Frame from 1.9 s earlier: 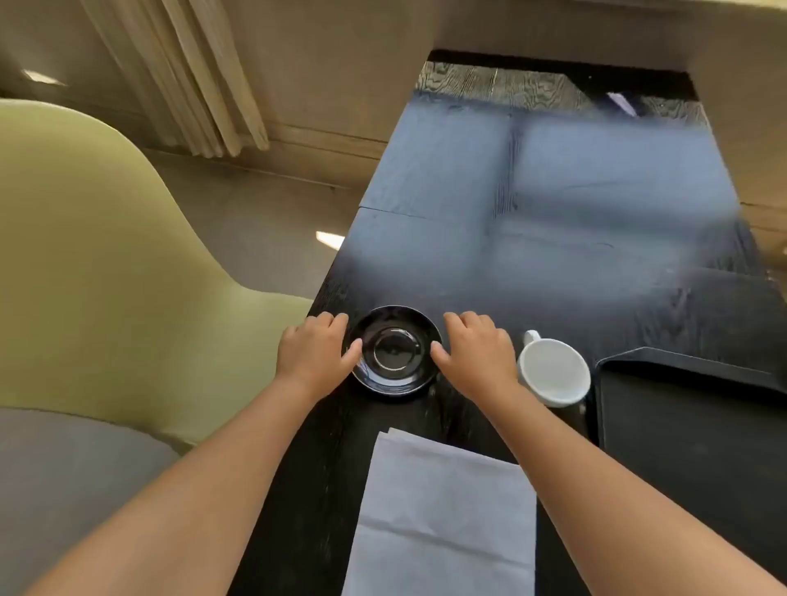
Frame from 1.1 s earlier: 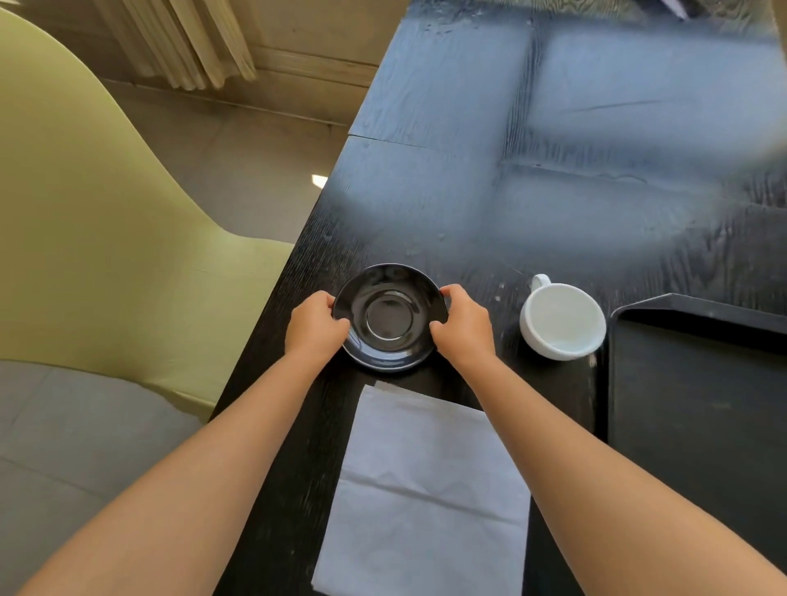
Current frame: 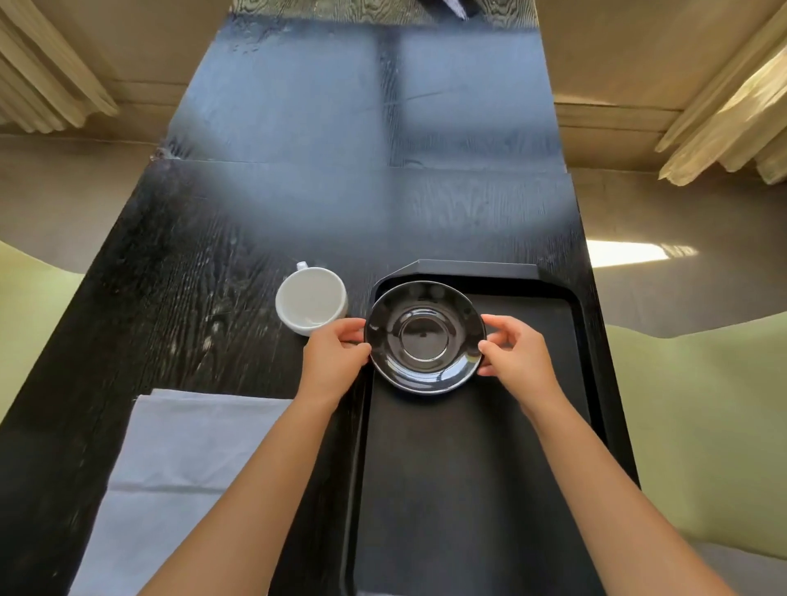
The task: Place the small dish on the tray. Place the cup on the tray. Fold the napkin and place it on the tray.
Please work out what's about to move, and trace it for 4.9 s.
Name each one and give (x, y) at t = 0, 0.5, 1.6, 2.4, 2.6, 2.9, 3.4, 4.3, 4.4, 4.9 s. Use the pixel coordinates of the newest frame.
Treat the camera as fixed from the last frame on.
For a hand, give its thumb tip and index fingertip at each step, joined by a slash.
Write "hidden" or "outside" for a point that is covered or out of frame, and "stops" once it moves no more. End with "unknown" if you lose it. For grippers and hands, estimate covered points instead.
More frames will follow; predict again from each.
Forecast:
white cup: (311, 300) (311, 300) (313, 300) (397, 470) (408, 514) (405, 552) stops
left hand: (366, 347)/(371, 321) (374, 346)/(381, 328) (285, 343)/(284, 326) (368, 504)/(362, 494) (382, 553)/(373, 538) (381, 595)/(375, 581) outside/(382, 586) outside/(117, 551) outside/(115, 558) outside/(111, 568)
right hand: (485, 345)/(479, 318) (487, 347)/(482, 320) (342, 338)/(342, 324) (429, 510)/(434, 488) (440, 553)/(444, 534) (441, 591)/(443, 570) outside/(435, 576) outside/(242, 565) outside/(246, 569) outside

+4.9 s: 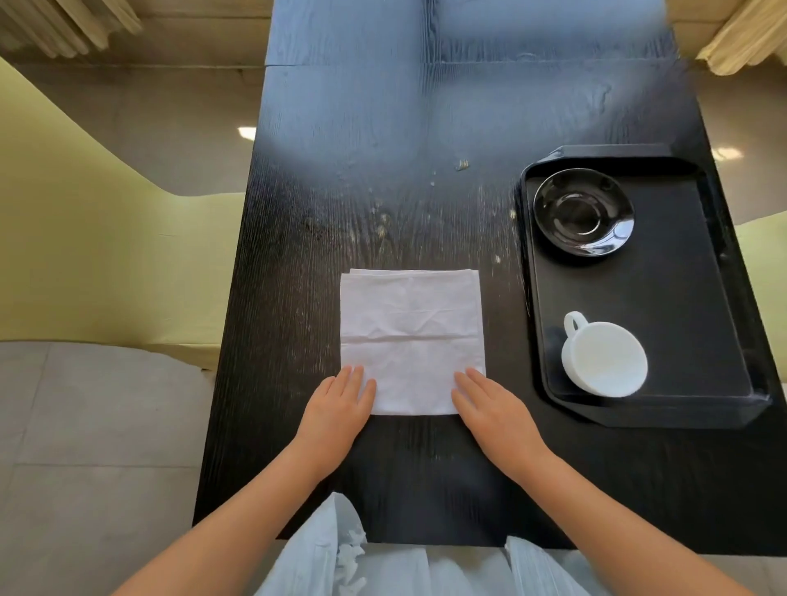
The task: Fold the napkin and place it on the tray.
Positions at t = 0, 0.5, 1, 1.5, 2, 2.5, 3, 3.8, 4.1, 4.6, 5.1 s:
white cloth napkin: (412, 339) (411, 370) (416, 372) (417, 364) (415, 364) (416, 364) (416, 366) (423, 383) (434, 372) (517, 332) (704, 301)
left hand: (338, 439)/(354, 398) (346, 430)/(365, 416) (349, 356)/(356, 349) (360, 320)/(354, 288) (404, 369)/(403, 331) (365, 363)/(352, 325) (355, 351)/(338, 338) (366, 376)/(374, 367) (358, 363)/(356, 351) (422, 296)/(439, 293) (651, 228)/(659, 236)
right hand: (485, 433)/(468, 405) (477, 436)/(461, 427) (485, 371)/(485, 371) (485, 343)/(487, 316) (428, 374)/(433, 333) (463, 376)/(476, 332) (475, 370)/(493, 346) (486, 365)/(487, 359) (508, 356)/(521, 335) (621, 340)/(610, 325) (771, 357)/(783, 338)

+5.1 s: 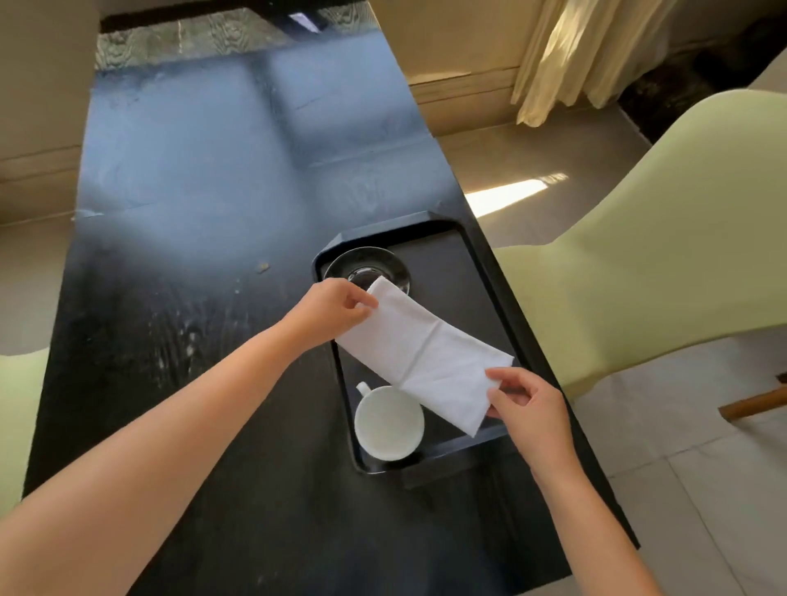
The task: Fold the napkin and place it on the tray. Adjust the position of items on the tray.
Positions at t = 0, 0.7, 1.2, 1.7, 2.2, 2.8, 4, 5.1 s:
black saucer: (366, 275) (366, 275) (366, 275) (366, 275) (366, 285) (373, 298) stops
white cup: (389, 423) (389, 423) (389, 423) (389, 423) (389, 423) (389, 423) (391, 399) (403, 374)
white cloth napkin: (422, 355) (468, 320) stops
left hand: (365, 304)/(380, 306) (453, 304)/(451, 276) (467, 333)/(477, 293) (435, 316)/(442, 289) (341, 331)/(342, 318) (350, 342)/(349, 334) (384, 430)/(381, 435) (447, 327)/(445, 301)
right hand: (488, 388)/(485, 371) (494, 365)/(494, 359) (460, 385)/(474, 343) (460, 369)/(465, 338) (408, 313)/(405, 315) (411, 329)/(407, 321) (424, 407)/(424, 411) (469, 379)/(470, 340)

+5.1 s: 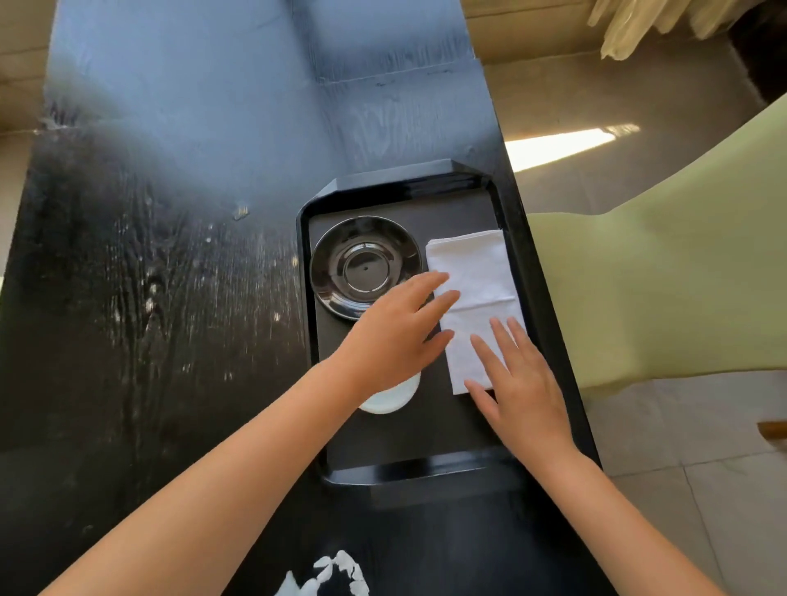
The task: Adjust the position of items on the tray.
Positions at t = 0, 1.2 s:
white cloth napkin: (480, 307) (464, 293)
left hand: (448, 325)/(452, 288) (460, 312)/(483, 261)

